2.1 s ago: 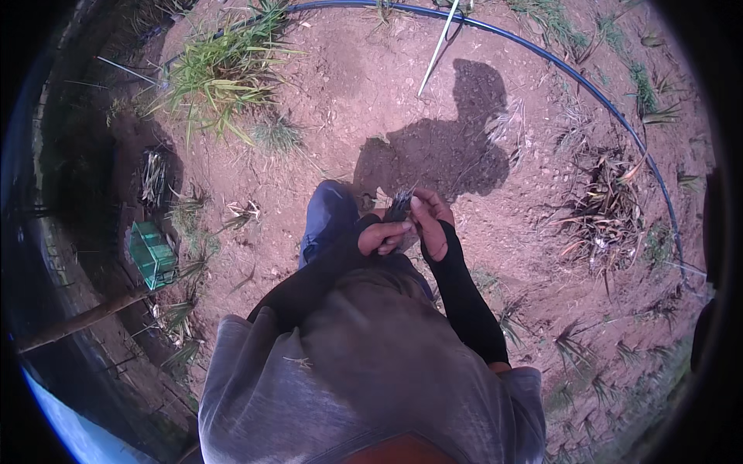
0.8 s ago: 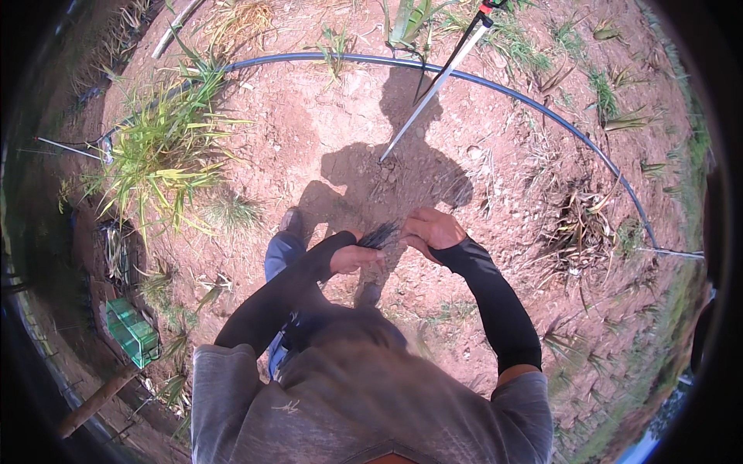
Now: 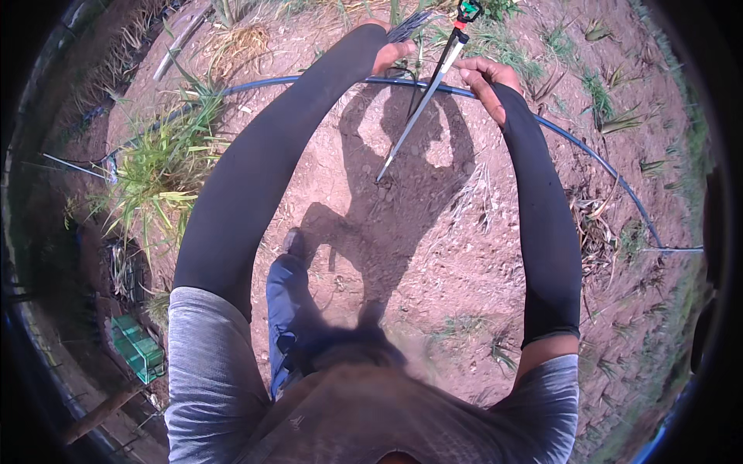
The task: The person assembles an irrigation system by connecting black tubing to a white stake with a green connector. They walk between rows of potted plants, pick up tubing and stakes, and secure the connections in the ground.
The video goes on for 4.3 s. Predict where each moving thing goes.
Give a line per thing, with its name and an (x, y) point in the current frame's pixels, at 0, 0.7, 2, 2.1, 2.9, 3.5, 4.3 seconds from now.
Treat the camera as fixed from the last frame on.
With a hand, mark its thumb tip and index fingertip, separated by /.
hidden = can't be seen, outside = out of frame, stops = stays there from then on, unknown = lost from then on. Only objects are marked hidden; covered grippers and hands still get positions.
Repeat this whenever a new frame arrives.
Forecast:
bundle of black wire ties: (397, 35) (408, 99) (411, 100) (410, 100) (380, 94) (399, 122) (412, 74)
single black wire tie: (443, 64) (447, 92) (442, 92) (442, 91) (434, 80) (438, 89) (442, 75)
left hand: (411, 54)/(389, 56) (443, 85)/(447, 98) (442, 92)/(442, 104) (442, 90)/(443, 99) (424, 68)/(420, 79) (420, 90)/(430, 103) (436, 64)/(438, 78)
right hand: (473, 75)/(466, 68) (452, 105)/(450, 99) (456, 99)/(449, 89) (457, 98)/(450, 88) (447, 92)/(442, 88) (452, 91)/(457, 79) (454, 76)/(454, 68)

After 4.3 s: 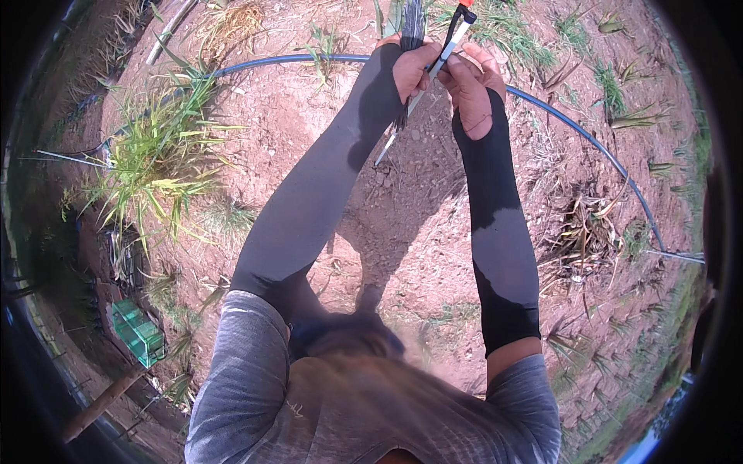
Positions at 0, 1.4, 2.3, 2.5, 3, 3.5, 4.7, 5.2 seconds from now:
bundle of black wire ties: (409, 56) (412, 50) (413, 50) (414, 51) (415, 48) (417, 50) (369, 80) (222, 332)
left hand: (436, 45)/(438, 61) (443, 59)/(439, 58) (443, 64)/(438, 65) (444, 64)/(440, 65) (445, 65)/(441, 67) (447, 68)/(442, 67) (394, 89)/(398, 84) (217, 320)/(226, 316)
right hand: (457, 60)/(457, 50) (460, 64)/(459, 50) (471, 63)/(461, 59) (467, 71)/(462, 59) (458, 68)/(460, 72) (471, 72)/(468, 62) (454, 68)/(459, 54) (458, 81)/(465, 60)

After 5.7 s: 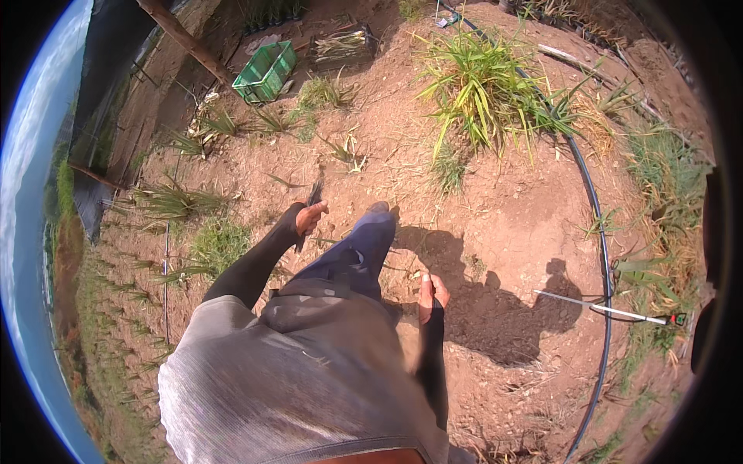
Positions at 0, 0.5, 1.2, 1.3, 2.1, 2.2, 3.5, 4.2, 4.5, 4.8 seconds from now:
bundle of black wire ties: (309, 212) (383, 158) (249, 91) (233, 99) (218, 83) (220, 80) (285, 15) outside outside outside
single black wire tie: hidden hidden hidden hidden hidden hidden (298, 9) (351, 6) (378, 15) (395, 9)
left hand: (322, 207)/(323, 218) (382, 166)/(379, 173) (251, 87)/(257, 92) (237, 96)/(241, 99) (221, 82)/(221, 85) (223, 78)/(223, 82) (286, 14)/(284, 19) outside/(321, 2) outside outside
right hand: (429, 275)/(426, 275) (396, 158)/(397, 158) (250, 84)/(253, 84) (234, 93)/(236, 93) (218, 77)/(220, 78) (221, 73)/(222, 75) (300, 8)/(300, 10) (348, 6)/(349, 7) (374, 15)/(379, 16) (390, 9)/(394, 12)

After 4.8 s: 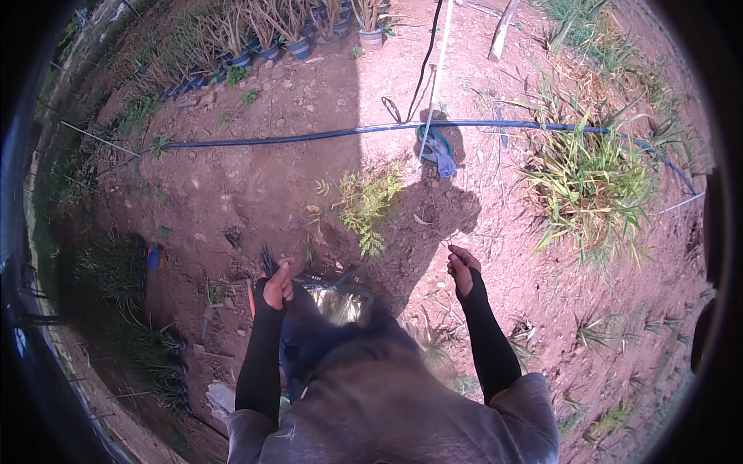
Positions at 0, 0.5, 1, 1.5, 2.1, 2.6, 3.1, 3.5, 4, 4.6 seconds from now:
bundle of black wire ties: (272, 271) (285, 188) (312, 101) (334, 82) (413, 16) (409, 43) (421, 48) (423, 51) (421, 44) (411, 31)
single black wire tie: (446, 244) (448, 245) (496, 178) (476, 118) (446, 32) (453, 34) (448, 44) (449, 42) (453, 46) (448, 34)
left hand: (285, 263)/(293, 262) (298, 172)/(308, 175) (324, 95)/(333, 104) (348, 78)/(352, 86) (432, 24)/(432, 36) (433, 35)/(440, 44) (448, 39)/(454, 53) (449, 40)/(441, 51) (446, 40)/(447, 47) (436, 29)/(438, 34)
right hand: (452, 258)/(450, 249) (451, 264)/(451, 259) (492, 185)/(494, 180) (469, 129)/(469, 124) (459, 35)/(453, 29) (469, 37)/(471, 31) (450, 48)/(454, 42) (456, 49)/(453, 44) (465, 52)/(461, 45) (470, 47)/(465, 39)

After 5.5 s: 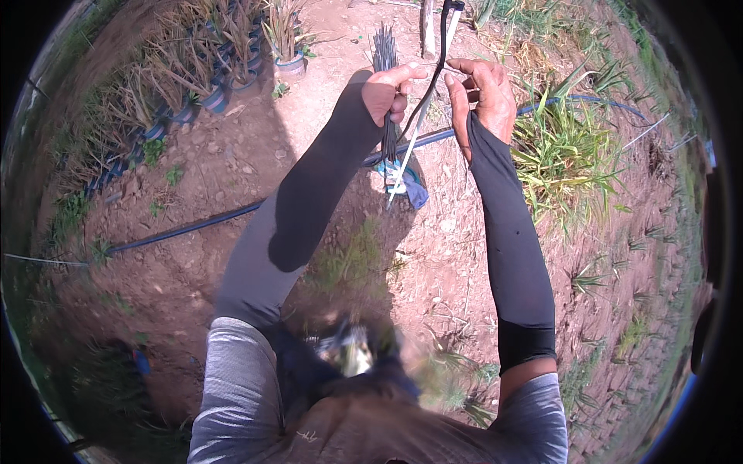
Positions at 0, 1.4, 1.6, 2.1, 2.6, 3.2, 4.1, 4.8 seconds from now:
bundle of black wire ties: (387, 90) (409, 91) (414, 98) (400, 120) (332, 226) (383, 94) (418, 66) (418, 65)
single black wire tie: (439, 66) (444, 77) (452, 77) (446, 76) (444, 68) (444, 71) (448, 74) (453, 74)
left hand: (415, 66)/(427, 81) (433, 69)/(428, 90) (441, 72)/(435, 91) (424, 95)/(419, 119) (347, 202)/(347, 218) (403, 102)/(402, 95) (445, 81)/(442, 78) (453, 78)/(447, 77)
right hand: (453, 85)/(456, 67) (453, 77)/(440, 65) (458, 76)/(449, 70) (457, 70)/(455, 81) (451, 71)/(453, 70) (443, 73)/(446, 65) (456, 82)/(456, 72) (466, 82)/(463, 65)

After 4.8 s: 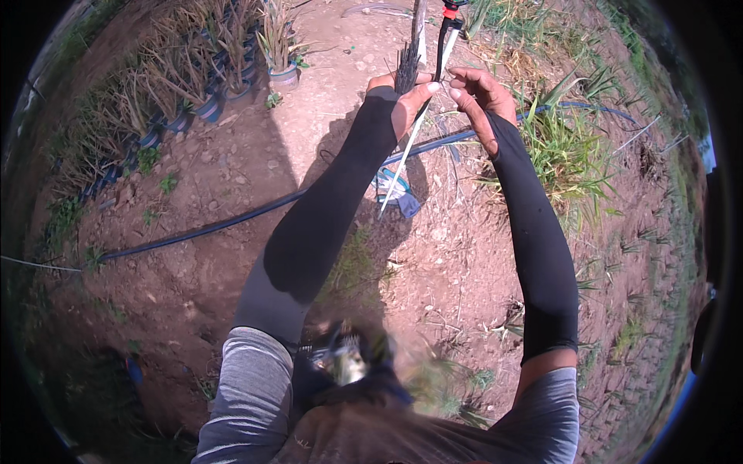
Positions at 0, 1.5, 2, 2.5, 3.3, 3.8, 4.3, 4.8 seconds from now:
bundle of black wire ties: (406, 74) (414, 68) (417, 64) (238, 334) (176, 300) (200, 200) (245, 124) (262, 125)
left hand: (441, 87)/(436, 85) (435, 88)/(430, 85) (439, 89)/(432, 84) (251, 320)/(257, 328) (179, 288)/(185, 294) (203, 198)/(203, 205) (249, 126)/(250, 119) (265, 129)/(266, 121)
right hand: (454, 90)/(451, 73) (453, 90)/(451, 80) (458, 74)/(449, 84) (400, 370)/(396, 368) (304, 372)/(308, 369) (276, 198)/(281, 201) (320, 141)/(322, 142) (345, 63)/(346, 62)

